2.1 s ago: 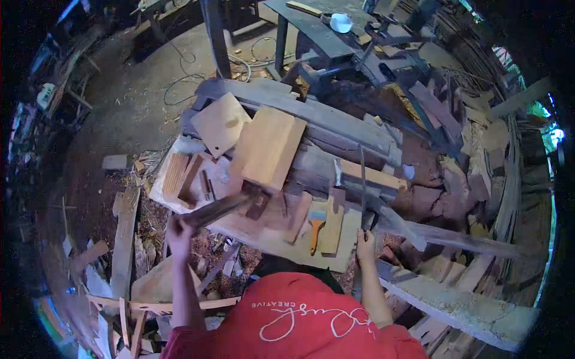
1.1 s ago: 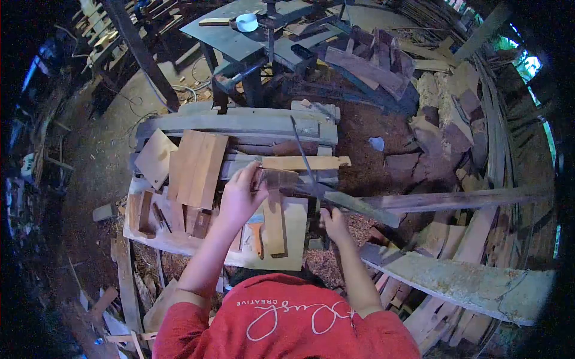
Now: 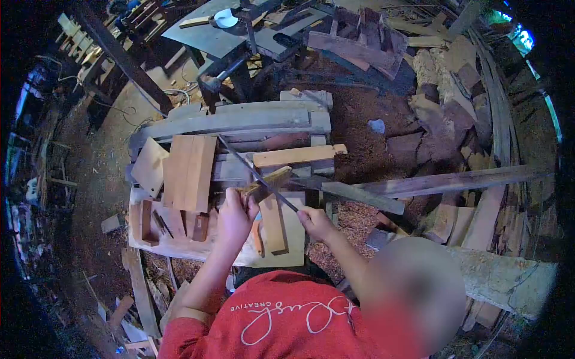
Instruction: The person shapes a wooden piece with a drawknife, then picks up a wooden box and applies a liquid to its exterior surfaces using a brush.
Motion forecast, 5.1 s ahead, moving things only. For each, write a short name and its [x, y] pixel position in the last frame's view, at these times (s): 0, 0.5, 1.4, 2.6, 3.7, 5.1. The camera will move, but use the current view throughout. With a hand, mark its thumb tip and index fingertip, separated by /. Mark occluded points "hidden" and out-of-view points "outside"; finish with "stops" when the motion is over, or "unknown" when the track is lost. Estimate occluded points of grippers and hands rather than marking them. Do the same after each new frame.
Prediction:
narrow wooden slat: [266, 182] [261, 182] [260, 181] [254, 183] [257, 184] [247, 191]
long dark machete blade: [261, 178] [245, 180] [253, 177] [269, 174] [270, 178] [276, 168]
left hand: [253, 199]/[240, 199] [237, 193]/[225, 194] [241, 191]/[229, 193] [230, 190]/[220, 194] [240, 195]/[227, 195] [237, 203]/[227, 192]
right hand: [299, 212]/[299, 212] [286, 212]/[289, 209] [291, 210]/[293, 208] [295, 202]/[299, 204] [296, 209]/[299, 211] [299, 201]/[303, 207]

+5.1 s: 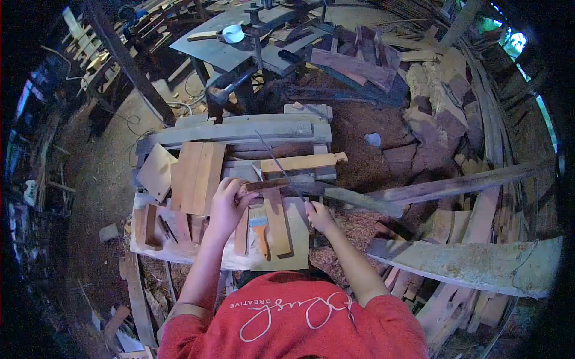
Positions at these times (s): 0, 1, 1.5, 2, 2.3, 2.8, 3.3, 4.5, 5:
narrow wooden slat: [263, 186] [251, 179] [250, 177] [249, 178] [255, 174] stops
long dark machete blade: [284, 172] [277, 182] [267, 178] [271, 181] [258, 178] [264, 180] [271, 180] [285, 182] [268, 177]
left hand: [254, 197]/[244, 186] [245, 182]/[227, 176] [244, 178]/[227, 171] [238, 180]/[223, 173] [240, 177]/[229, 169] [241, 179]/[228, 170] [244, 181]/[229, 172] [255, 183]/[239, 173] [240, 177]/[226, 169]
right hand: [306, 203]/[309, 210] [298, 204]/[299, 207] [295, 207]/[296, 215] [296, 205]/[298, 208] [292, 210]/[294, 215] [294, 207]/[295, 216] [297, 207]/[300, 217] [302, 207]/[304, 212] [297, 206]/[300, 207]

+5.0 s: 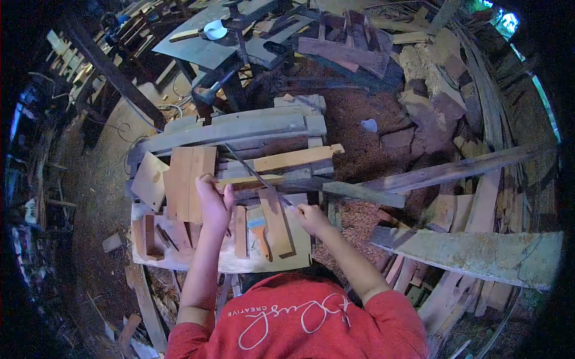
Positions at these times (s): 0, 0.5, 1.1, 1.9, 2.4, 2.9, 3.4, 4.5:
narrow wooden slat: [249, 182] [254, 181] [262, 182] [259, 188] [251, 181] [256, 182] [256, 182] [249, 181]
long dark machete blade: [261, 180] [268, 177] [277, 187] [271, 186] [264, 175] [258, 176] [255, 177] [278, 176]
left hand: [230, 185]/[214, 179] [247, 182]/[227, 173] [258, 185]/[238, 176] [246, 195]/[232, 181] [248, 189]/[236, 183] [247, 184]/[237, 179] [245, 184]/[235, 181] [245, 189]/[233, 184]
right hand: [294, 208]/[297, 208] [297, 209]/[302, 212] [301, 211]/[302, 212] [300, 216]/[304, 218] [291, 206]/[297, 210] [291, 207]/[293, 208] [288, 205]/[291, 206] [297, 201]/[300, 207]

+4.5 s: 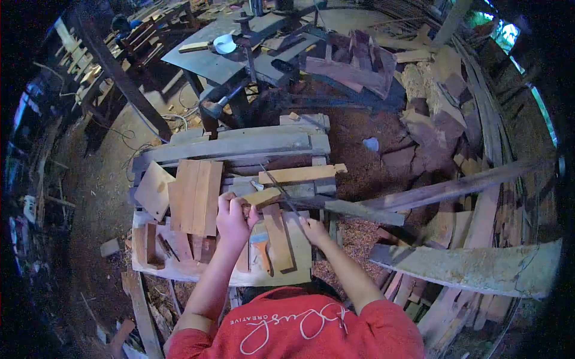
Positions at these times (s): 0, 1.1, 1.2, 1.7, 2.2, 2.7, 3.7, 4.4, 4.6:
narrow wooden slat: [257, 197] [251, 200] [252, 200] [254, 202] [253, 200] [270, 166] [290, 170] stops
long dark machete blade: [282, 193] [265, 215] [248, 209] [264, 207] [281, 202] [328, 192] [304, 156] [283, 154] [275, 163]
left hand: [252, 206]/[242, 200] [240, 203]/[229, 201] [241, 205]/[229, 202] [245, 207]/[233, 202] [242, 204]/[229, 201] [223, 184]/[228, 189] [257, 238]/[267, 242] [210, 275]/[219, 273] [205, 272]/[209, 271]
right hand: [300, 218]/[303, 224] [291, 227]/[294, 224] [290, 230]/[292, 228] [295, 230]/[297, 231] [303, 228]/[307, 231] [335, 228]/[333, 238] [322, 182]/[329, 183] [312, 175]/[322, 156] [308, 183]/[320, 164]

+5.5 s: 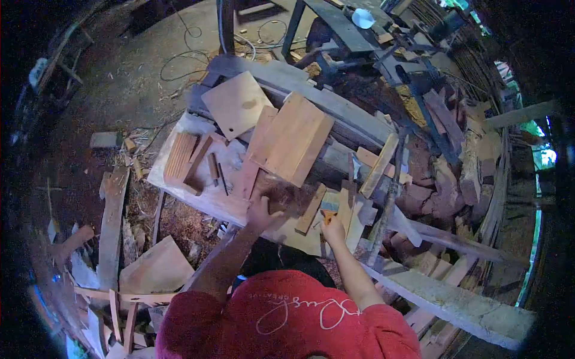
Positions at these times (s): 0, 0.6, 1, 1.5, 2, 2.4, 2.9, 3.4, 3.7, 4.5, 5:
orange-handled paintbrush: [328, 215] [332, 211] [369, 199] [385, 176] [393, 181] [391, 176] [360, 172] [348, 170] [343, 168] [360, 163] [368, 171]
wooden box: [290, 140] [294, 139] [293, 142] [306, 137] [306, 133] [315, 155] [305, 171] [310, 167] [316, 155] [323, 165] [324, 167]
left hand: [279, 215]/[266, 201] [280, 161]/[276, 160] [286, 163]/[289, 171] [287, 139]/[297, 143] [290, 152]/[294, 147] [289, 165]/[287, 158] [292, 174]/[287, 167] [301, 162]/[283, 158] [312, 145]/[285, 144] [319, 156]/[290, 156] [322, 156]/[293, 153]
right hand: [323, 223]/[329, 220] [329, 226]/[334, 227] [373, 217]/[375, 210] [392, 198]/[393, 189] [398, 201]/[397, 195] [402, 190]/[401, 183] [365, 165]/[360, 167] [345, 168]/[343, 166] [355, 165]/[346, 161] [363, 160]/[360, 158] [370, 169]/[368, 165]

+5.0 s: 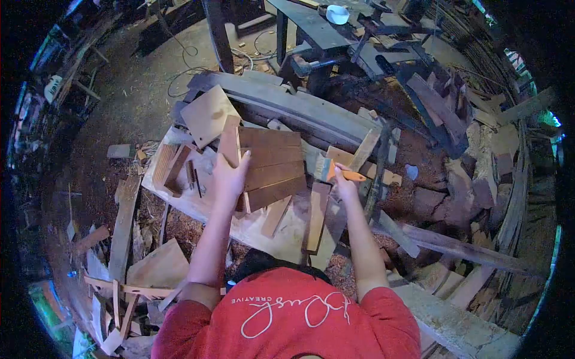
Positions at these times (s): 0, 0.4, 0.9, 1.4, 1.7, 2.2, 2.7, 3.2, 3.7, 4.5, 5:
orange-handled paintbrush: [334, 171] [302, 163] [320, 159] [292, 134] [303, 142] [326, 155] [303, 204] [291, 211] [288, 207] stops
wooden box: [265, 167] [264, 165] [267, 162] [268, 164] [268, 161] [267, 160] [249, 156] [219, 145] [214, 156] [263, 148] [267, 147]
small dark sandpaper piece: [263, 199] [263, 199] [263, 199] [263, 199] [263, 199] [263, 199] [263, 199] [263, 199] [263, 180] [294, 189] [297, 202]
left hand: [247, 155]/[228, 154] [259, 152]/[234, 152] [257, 152]/[232, 147] [255, 153]/[233, 153] [259, 150]/[238, 149] [253, 147]/[233, 148] [215, 141]/[217, 138] [174, 157]/[184, 151] [170, 166]/[180, 160] [240, 134]/[225, 135] [244, 132]/[233, 136]
right hand: [334, 168]/[335, 164] [303, 158]/[301, 156] [324, 155]/[319, 153] [297, 130]/[291, 126] [312, 138]/[305, 135] [324, 151]/[322, 148] [306, 210]/[301, 201] [293, 207]/[284, 200] [257, 192]/[264, 178] [297, 200]/[297, 198] [282, 204]/[295, 195]

